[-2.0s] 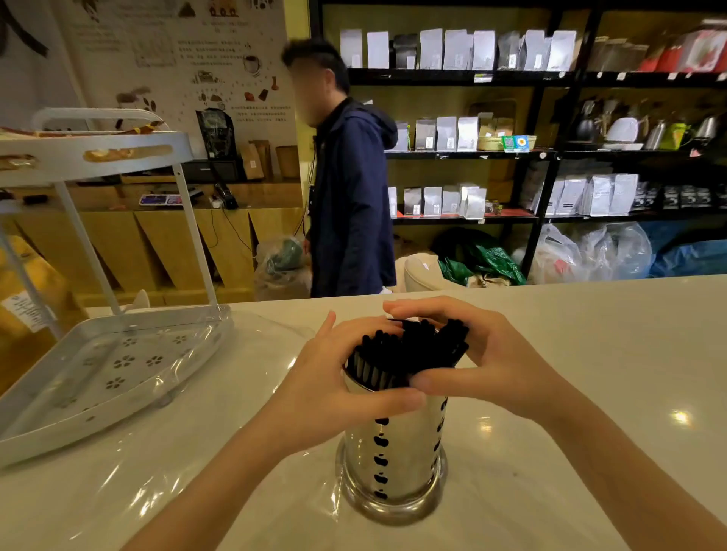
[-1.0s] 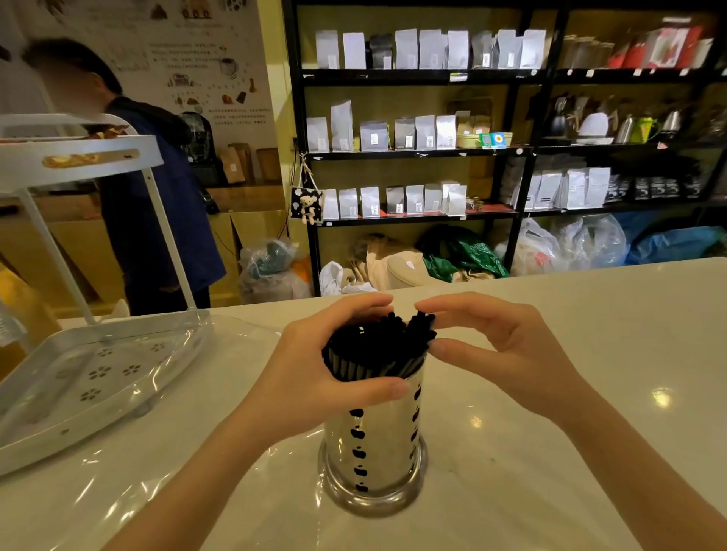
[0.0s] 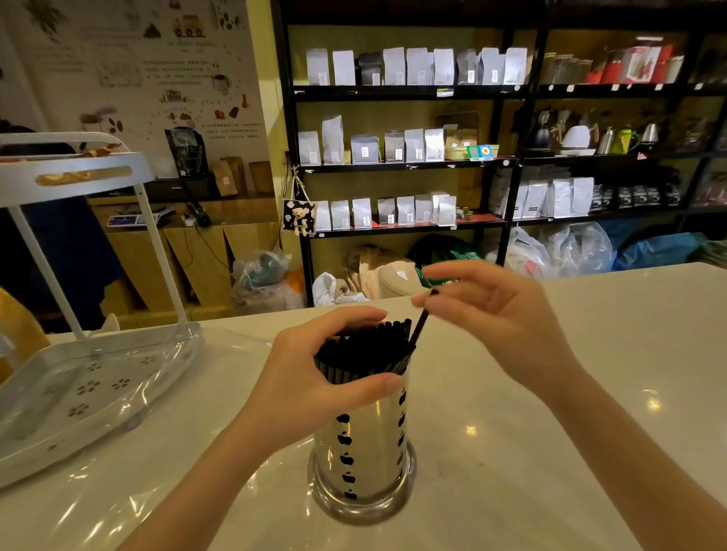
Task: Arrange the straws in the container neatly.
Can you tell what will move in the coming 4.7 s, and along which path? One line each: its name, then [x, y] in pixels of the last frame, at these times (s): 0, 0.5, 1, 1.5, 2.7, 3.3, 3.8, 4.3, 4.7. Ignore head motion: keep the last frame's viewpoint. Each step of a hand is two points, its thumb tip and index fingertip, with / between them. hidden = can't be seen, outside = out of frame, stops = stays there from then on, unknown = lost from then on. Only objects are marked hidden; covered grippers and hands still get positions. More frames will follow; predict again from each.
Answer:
single black straw: [415, 336] [497, 190] [427, 259] [396, 280] [348, 321] hidden hidden hidden hidden
left hand: [404, 385]/[396, 315] [367, 291]/[390, 274] [363, 292]/[380, 258] [376, 257]/[408, 248] [354, 286]/[370, 299] [329, 303]/[360, 324] [304, 330]/[339, 323] [334, 348]/[351, 336] [308, 346]/[335, 332]
right hand: [428, 305]/[419, 272] [623, 98]/[626, 79] [489, 233]/[490, 225] [411, 292]/[404, 297] [409, 300]/[384, 312] [414, 295]/[386, 310] [436, 327]/[389, 315] [438, 353]/[379, 320] [413, 340]/[378, 316]

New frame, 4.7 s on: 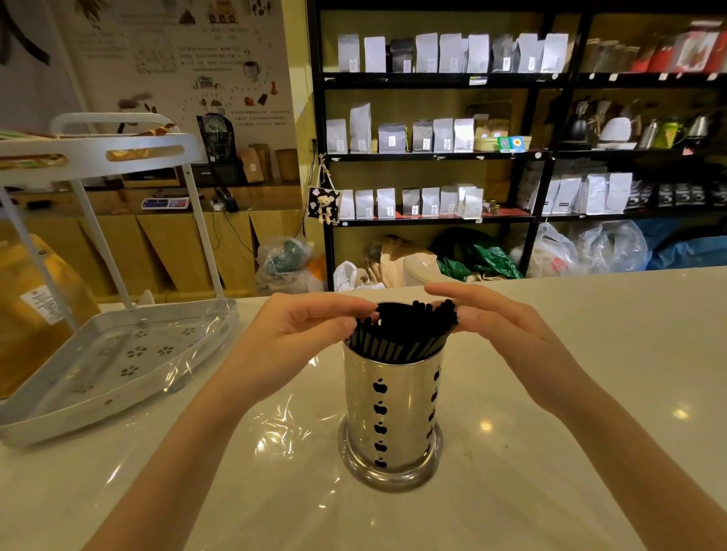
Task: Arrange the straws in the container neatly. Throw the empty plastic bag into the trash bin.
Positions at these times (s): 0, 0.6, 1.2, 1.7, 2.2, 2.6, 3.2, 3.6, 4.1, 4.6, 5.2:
clear empty plastic bag: [254, 418] [254, 418] [254, 418] [254, 418] [224, 466] [205, 506] [160, 529] [119, 534] [48, 488] [138, 398] [174, 454]
left hand: [352, 318]/[380, 305] [377, 347]/[388, 305] [340, 313]/[352, 274] [168, 445]/[163, 409] [139, 443]/[134, 415] [91, 489]/[99, 418] [19, 523]/[66, 424] outside outside outside/[50, 388] [49, 446]/[87, 426]
right hand: [454, 316]/[421, 292] [441, 328]/[422, 281] [464, 310]/[440, 274] [344, 449]/[357, 485] [312, 473]/[310, 495] [300, 475]/[298, 468] [275, 434]/[297, 360] [253, 442]/[248, 397] [180, 459]/[187, 402] [198, 362]/[187, 354] [238, 412]/[236, 409]

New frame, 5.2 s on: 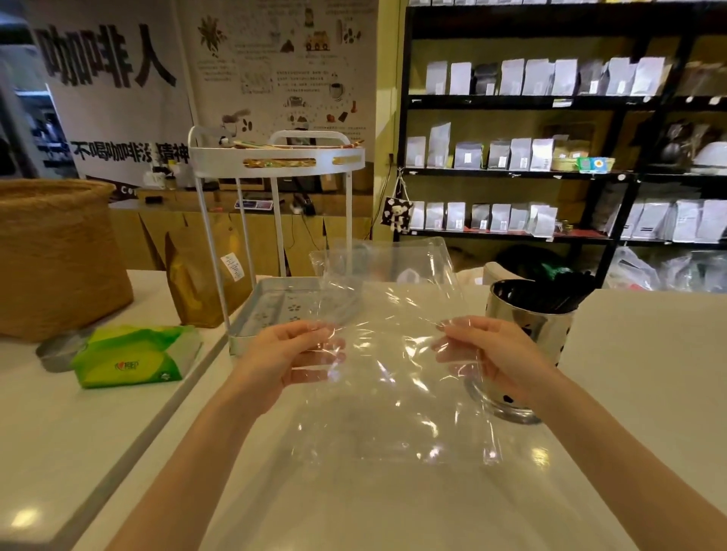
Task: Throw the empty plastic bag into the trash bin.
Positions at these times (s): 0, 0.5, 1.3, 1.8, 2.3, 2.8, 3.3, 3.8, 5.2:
clear empty plastic bag: [392, 352] [404, 370] [416, 373] [414, 380] [396, 417] [423, 435] outside outside outside
left hand: [328, 332]/[338, 328] [329, 298]/[340, 306] [340, 326]/[342, 332] [343, 364]/[310, 316] [311, 361]/[331, 343] [340, 414]/[336, 406] outside outside outside
right hand: [440, 328]/[432, 330] [447, 340]/[438, 340] [461, 347]/[450, 343] [461, 348]/[456, 328] [457, 394]/[444, 348] [474, 387]/[469, 351] [465, 529]/[439, 482] outside outside

